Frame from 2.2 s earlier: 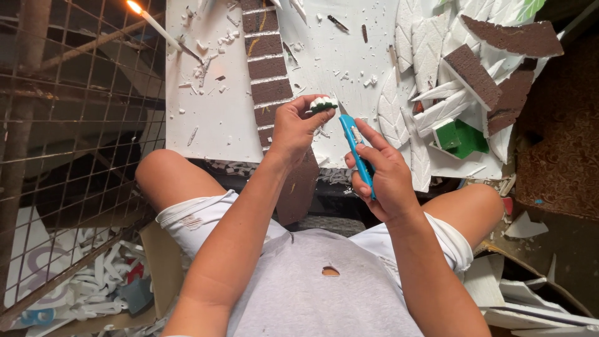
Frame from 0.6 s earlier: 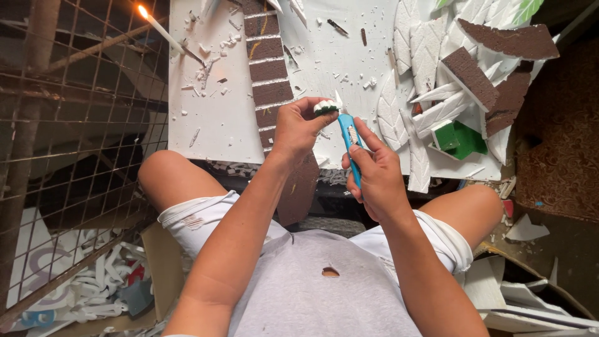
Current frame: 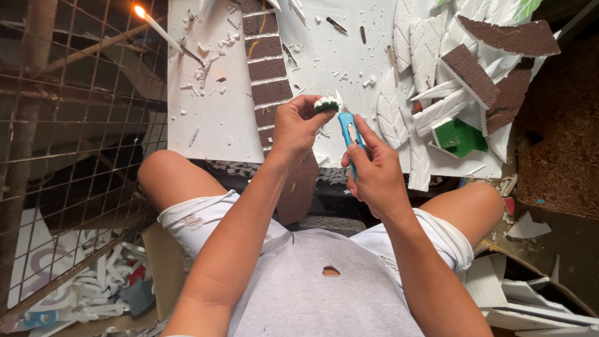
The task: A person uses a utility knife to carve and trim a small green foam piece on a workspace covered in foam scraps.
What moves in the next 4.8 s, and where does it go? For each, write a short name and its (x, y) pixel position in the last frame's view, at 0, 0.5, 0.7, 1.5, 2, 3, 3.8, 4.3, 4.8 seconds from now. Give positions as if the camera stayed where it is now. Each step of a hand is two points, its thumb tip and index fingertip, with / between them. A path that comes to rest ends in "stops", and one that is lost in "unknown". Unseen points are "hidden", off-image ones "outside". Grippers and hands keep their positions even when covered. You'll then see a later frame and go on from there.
blue utility knife: (351, 137) (349, 130) (358, 127) (346, 131) (348, 130) (346, 124) (352, 128) (347, 129) (378, 134)
right hand: (353, 146)/(355, 116) (353, 143)/(350, 112) (362, 153)/(361, 110) (354, 152)/(346, 117) (356, 152)/(348, 114) (355, 148)/(346, 111) (361, 136)/(357, 107) (355, 143)/(348, 114) (386, 132)/(386, 105)

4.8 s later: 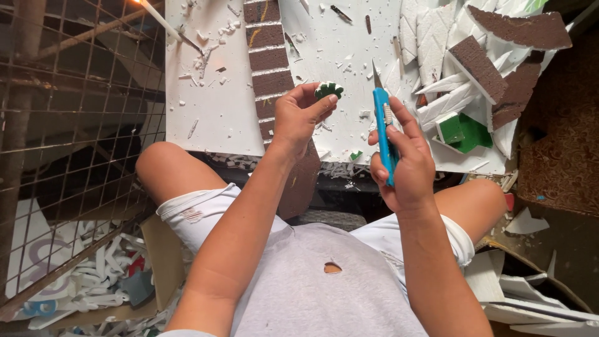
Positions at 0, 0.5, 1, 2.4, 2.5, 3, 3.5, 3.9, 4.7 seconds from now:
blue utility knife: (384, 129) (375, 123) (385, 154) (350, 96) (349, 95) (350, 100) (344, 104) stops
small green notched foam piece: (328, 91) (335, 93) (326, 78) (327, 82) (328, 84) (327, 81) (327, 78) (328, 80) (331, 75)
left hand: (339, 98)/(329, 87) (336, 94)/(334, 84) (314, 88)/(323, 62) (331, 93)/(325, 83) (330, 92)/(325, 77) (330, 93)/(326, 70) (327, 90)/(328, 68) (327, 89)/(330, 70) (328, 88)/(335, 74)
right hand: (392, 128)/(393, 100) (373, 137)/(381, 110) (382, 165)/(390, 146) (343, 110)/(353, 87) (343, 110)/(352, 86) (348, 113)/(355, 83) (345, 122)/(347, 91) stops

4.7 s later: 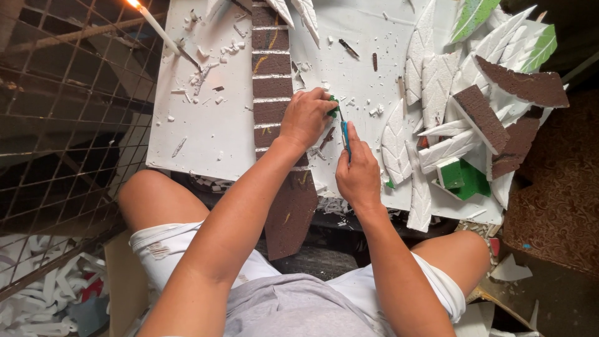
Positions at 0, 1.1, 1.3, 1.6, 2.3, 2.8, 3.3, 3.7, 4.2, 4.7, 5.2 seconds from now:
blue utility knife: (345, 137) (346, 146) (367, 164) (373, 118) (356, 145) (347, 142) (344, 141) (346, 137) (349, 130) (351, 130) (367, 140)
small green notched foam piece: (332, 106) (330, 105) (331, 107) (345, 119) (322, 106) (325, 108) (327, 108) (329, 106) stops
left hand: (328, 119)/(337, 105) (326, 118)/(332, 111) (328, 119)/(335, 91) (344, 134)/(342, 91) (318, 107)/(315, 99) (329, 108)/(327, 103) (332, 107)/(328, 101) (334, 107)/(332, 100) (338, 110)/(336, 101) (339, 106)/(337, 97) (337, 105)/(334, 97)
right hand: (347, 154)/(348, 123) (347, 167)/(349, 139) (366, 183)/(372, 146) (356, 131)/(357, 114) (355, 165)/(361, 128) (351, 164)/(351, 129) (349, 163)/(348, 127) (350, 159)/(349, 124) (351, 152)/(354, 117) (348, 152)/(356, 119) (367, 158)/(374, 119)

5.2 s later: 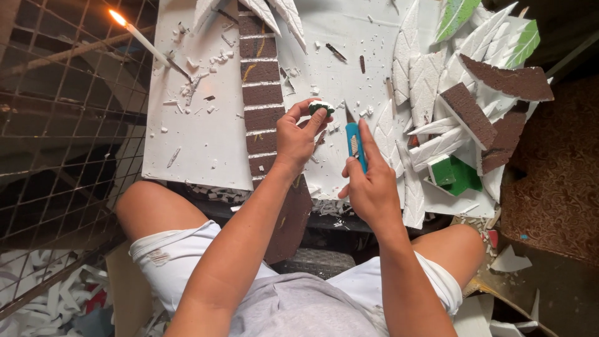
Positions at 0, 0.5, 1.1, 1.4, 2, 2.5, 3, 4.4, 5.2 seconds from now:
blue utility knife: (355, 142) (345, 150) (373, 149) (360, 148) (355, 142) (343, 125) (344, 126) (341, 118) (338, 119)
left hand: (326, 109)/(323, 100) (329, 112)/(323, 102) (326, 123)/(323, 113) (323, 116)/(316, 103) (324, 107)/(320, 96) (325, 102)/(323, 93) stops
right hand: (355, 160)/(361, 122) (347, 154)/(352, 122) (375, 153)/(383, 120) (354, 163)/(366, 134) (354, 156)/(362, 128) (343, 136)/(349, 111) (345, 134)/(347, 111) (346, 137)/(343, 105) (343, 133)/(337, 106)

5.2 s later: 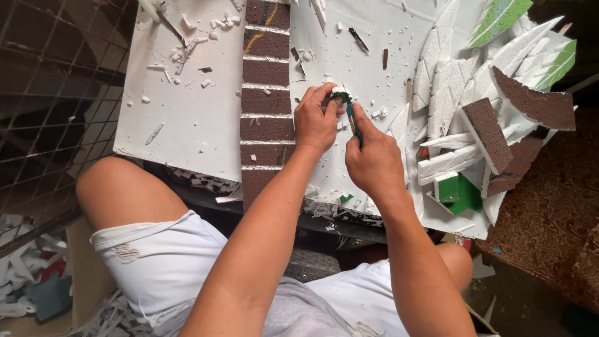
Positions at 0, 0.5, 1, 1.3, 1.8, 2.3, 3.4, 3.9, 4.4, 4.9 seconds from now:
blue utility knife: (353, 121) (364, 121) (360, 129) (355, 122) (368, 125) (359, 129) (357, 122) (368, 133) (361, 124) (354, 126)
right hand: (356, 139)/(354, 106) (366, 141)/(368, 109) (362, 140)/(365, 112) (357, 138)/(359, 109) (366, 144)/(373, 109) (359, 148)/(363, 111) (359, 140)/(361, 109) (370, 138)/(371, 113) (362, 146)/(365, 109) (357, 145)/(358, 109)

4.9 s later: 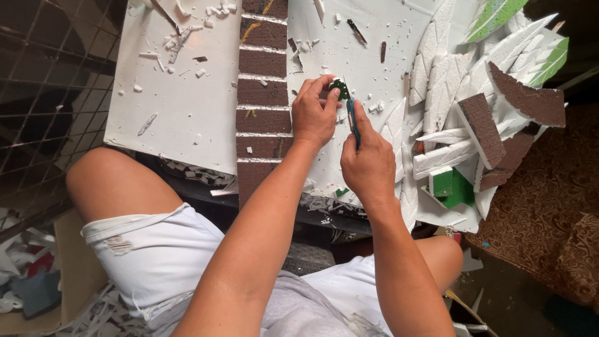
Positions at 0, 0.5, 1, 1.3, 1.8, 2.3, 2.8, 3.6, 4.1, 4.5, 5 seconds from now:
blue utility knife: (352, 119) (355, 113) (361, 126) (357, 123) (361, 126) (360, 121) (362, 113) (352, 117) (369, 99) (368, 123) (361, 123)
right hand: (355, 138)/(356, 102) (356, 132)/(359, 99) (364, 128)/(364, 106) (361, 126)/(361, 105) (365, 127)/(362, 108) (361, 123)/(361, 105) (363, 125)/(366, 104) (357, 137)/(353, 100) (372, 127)/(373, 91) (368, 126)/(370, 102) (363, 124)/(361, 104)

